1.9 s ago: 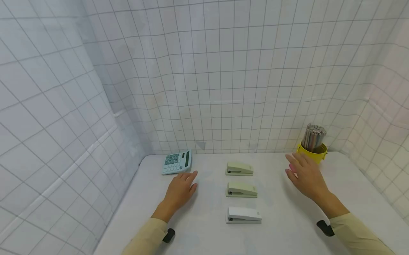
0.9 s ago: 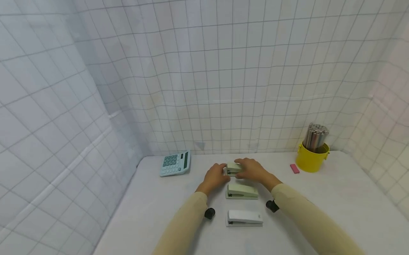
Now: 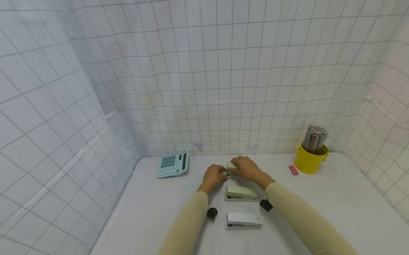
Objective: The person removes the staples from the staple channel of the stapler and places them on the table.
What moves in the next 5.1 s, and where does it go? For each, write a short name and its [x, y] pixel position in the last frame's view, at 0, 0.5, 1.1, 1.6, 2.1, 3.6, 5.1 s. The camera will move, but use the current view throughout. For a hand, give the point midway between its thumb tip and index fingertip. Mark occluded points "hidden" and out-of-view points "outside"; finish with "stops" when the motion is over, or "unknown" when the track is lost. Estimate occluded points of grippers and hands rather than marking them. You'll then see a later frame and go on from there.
pale green stapler: [231, 169] [237, 172] [243, 171] [248, 172] [249, 172] [245, 173] [246, 174]
right hand: [224, 167] [229, 162] [249, 157] [262, 169] [262, 157] [227, 171] [229, 163]

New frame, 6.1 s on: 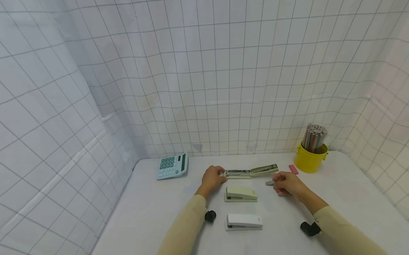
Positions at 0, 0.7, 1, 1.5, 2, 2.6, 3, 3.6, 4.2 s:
pale green stapler: [241, 194] [241, 194] [241, 194] [236, 195] [233, 194] [237, 194] [241, 194] [246, 194] [253, 195]
left hand: [219, 176] [216, 175] [217, 192] [221, 195] [220, 197] stops
right hand: [266, 183] [270, 176] [248, 175] [225, 187] [220, 192] [226, 186] [235, 182] [249, 179] [272, 186]

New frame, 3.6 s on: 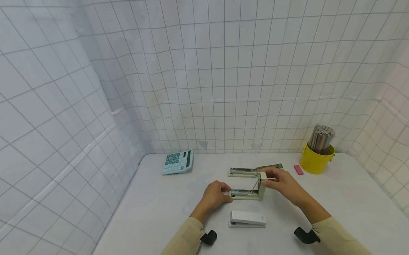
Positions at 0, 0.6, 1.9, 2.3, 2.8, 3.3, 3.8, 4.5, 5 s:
strip of staples: hidden [238, 192] [238, 192] [236, 192] [236, 192] [234, 190] [231, 190] [266, 183] [282, 201]
right hand: [254, 177] [276, 185] [235, 195] [232, 195] [231, 193] [227, 191] [224, 191] [259, 183] [276, 200]

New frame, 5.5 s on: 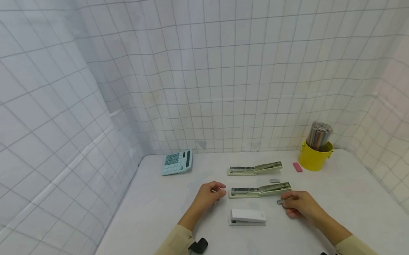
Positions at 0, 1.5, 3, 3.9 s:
left hand: [219, 189] [226, 220] stops
right hand: [275, 201] [230, 210] [233, 208] [259, 203]

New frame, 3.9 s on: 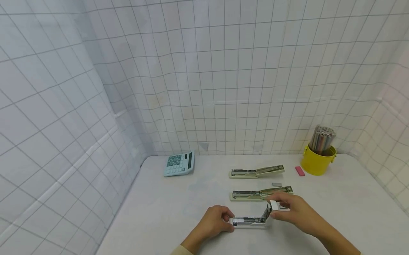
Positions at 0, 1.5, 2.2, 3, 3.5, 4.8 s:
white stapler: [254, 221] [257, 222] [264, 221] [263, 222] [265, 221] hidden
right hand: [261, 206] [256, 214] [235, 221] [234, 218] [229, 215] unknown

